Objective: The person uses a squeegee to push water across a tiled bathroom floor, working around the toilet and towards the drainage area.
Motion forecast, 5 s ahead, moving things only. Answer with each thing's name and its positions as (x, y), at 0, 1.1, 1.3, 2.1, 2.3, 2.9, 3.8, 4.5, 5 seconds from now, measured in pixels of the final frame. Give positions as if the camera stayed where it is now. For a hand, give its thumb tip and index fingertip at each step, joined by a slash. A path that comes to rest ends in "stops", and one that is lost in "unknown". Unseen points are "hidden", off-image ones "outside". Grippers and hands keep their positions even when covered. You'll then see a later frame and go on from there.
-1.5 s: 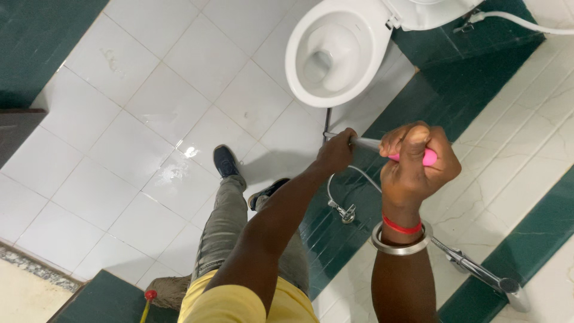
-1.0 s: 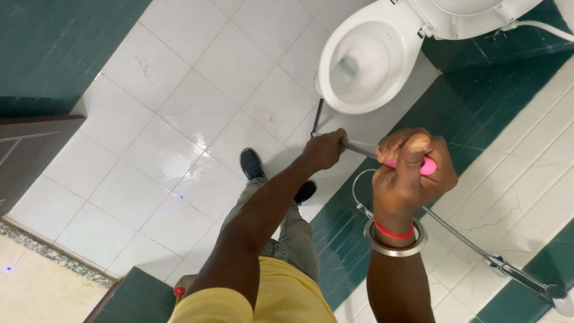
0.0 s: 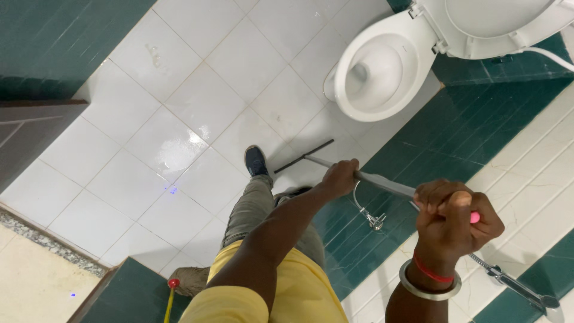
grey floor squeegee with pink grip: (362, 176) (339, 178) (317, 184) (238, 303) (238, 289) (262, 171) (204, 256) (268, 24) (222, 161)
left hand: (357, 178)/(353, 174) (329, 163)/(318, 154) (312, 154)/(296, 157) (237, 252)/(233, 261) (229, 247)/(234, 249) (248, 126)/(255, 134) (205, 209)/(216, 224) (278, 9)/(272, 12) (230, 144)/(213, 152)
right hand: (461, 190)/(443, 218) (453, 254)/(456, 242) (398, 221)/(408, 221) outside outside/(249, 322) (259, 214)/(289, 197) (208, 271)/(226, 257) outside (267, 143)/(276, 136)

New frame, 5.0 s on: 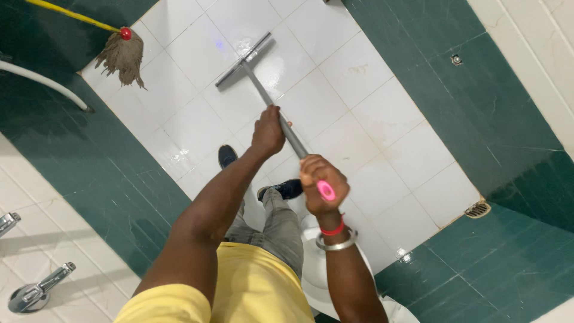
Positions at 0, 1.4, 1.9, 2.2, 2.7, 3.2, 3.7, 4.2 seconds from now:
grey floor squeegee with pink grip: (282, 122) (241, 139) (265, 163) (312, 197) (292, 179) (313, 180) (380, 198) (289, 56)
left hand: (287, 126)/(281, 109) (245, 144)/(248, 132) (270, 168)/(268, 153) (316, 200)/(312, 187) (296, 181)/(299, 163) (307, 176)/(310, 162) (371, 198)/(375, 189) (281, 74)/(282, 57)
right hand: (311, 174)/(313, 182) (280, 185)/(267, 204) (327, 219)/(310, 241) (407, 264)/(380, 287) (347, 299)/(329, 301) (396, 264)/(369, 269) outside (326, 90)/(322, 104)

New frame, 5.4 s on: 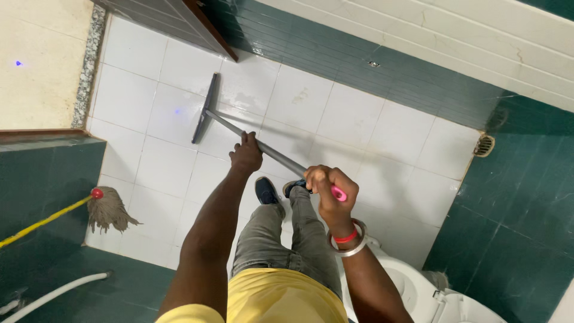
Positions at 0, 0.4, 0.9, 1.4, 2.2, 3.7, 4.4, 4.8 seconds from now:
grey floor squeegee with pink grip: (261, 146) (372, 157) (339, 140) (427, 167) (372, 132) (339, 234) (231, 233) (188, 255)
left hand: (264, 152)/(255, 133) (363, 163)/(366, 147) (331, 151)/(327, 137) (417, 173)/(410, 167) (353, 139)/(352, 122) (335, 232)/(348, 222) (237, 217)/(248, 209) (215, 220)/(230, 221)
right hand: (324, 173)/(323, 190) (533, 188)/(504, 222) (479, 174)/(461, 199) outside (508, 157)/(489, 178) outside outside outside

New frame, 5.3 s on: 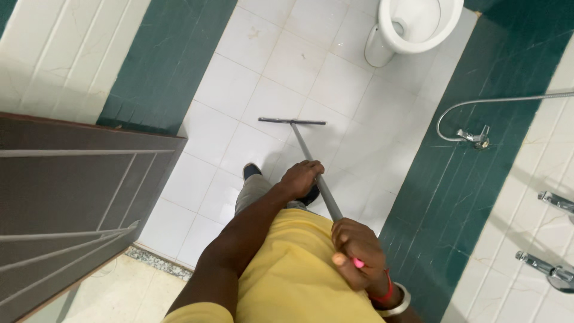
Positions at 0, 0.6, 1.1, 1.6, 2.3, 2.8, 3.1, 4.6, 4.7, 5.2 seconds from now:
grey floor squeegee with pink grip: (314, 170) (290, 125) (288, 66) outside outside (161, 71) (158, 54) outside outside (209, 112)
left hand: (313, 180)/(321, 172) (323, 180)/(318, 167) (325, 118)/(311, 111) outside (276, 56)/(254, 59) (206, 116)/(185, 124) (198, 98)/(178, 103) outside (233, 24)/(216, 25) (239, 167)/(226, 159)
right hand: (332, 252)/(351, 262) (304, 165)/(312, 188) (301, 88)/(308, 113) outside (200, 31)/(223, 28) (122, 134)/(158, 137) (117, 110)/(152, 115) outside (131, 3)/outside (179, 151)/(206, 161)

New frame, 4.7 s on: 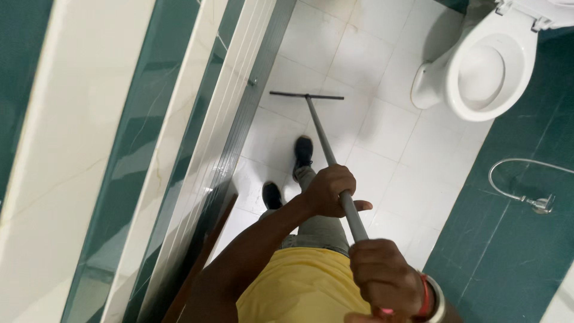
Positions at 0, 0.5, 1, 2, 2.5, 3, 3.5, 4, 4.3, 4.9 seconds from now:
grey floor squeegee with pink grip: (331, 160) (323, 253) (325, 264) (382, 310) (396, 317) (441, 235) (469, 197) (483, 214) (485, 125) (540, 188)
left hand: (368, 205)/(343, 196) (354, 301)/(334, 285) (346, 308)/(331, 297) outside/(377, 318) outside/(383, 318) (446, 257)/(426, 244) (491, 240)/(466, 226) (502, 255)/(492, 244) (486, 154)/(468, 147) (571, 221)/(549, 211)
right hand: (350, 301)/(382, 295) outside outside outside outside outside outside outside outside outside

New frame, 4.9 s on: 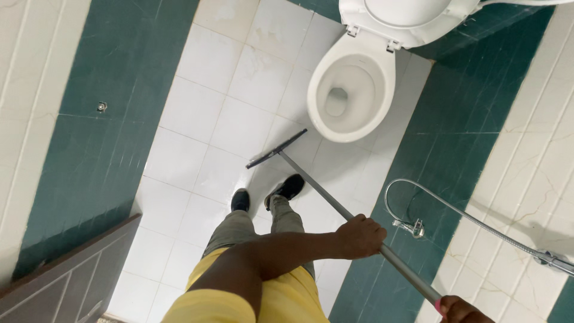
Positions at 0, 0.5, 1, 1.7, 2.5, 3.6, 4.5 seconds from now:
grey floor squeegee with pink grip: (350, 217) (328, 164) (333, 152) outside (250, 55) (247, 91) (99, 200)
left hand: (386, 253)/(373, 240) (361, 193)/(345, 189) (368, 177)/(354, 178) (285, 25)/(271, 33) (302, 92)/(286, 103) (302, 119)/(284, 111) (141, 192)/(145, 200)
right hand: outside (428, 237)/(405, 258) (406, 223)/(420, 240) outside/(290, 24) (290, 60)/(284, 77) (258, 142)/(279, 148) (80, 297)/(45, 279)

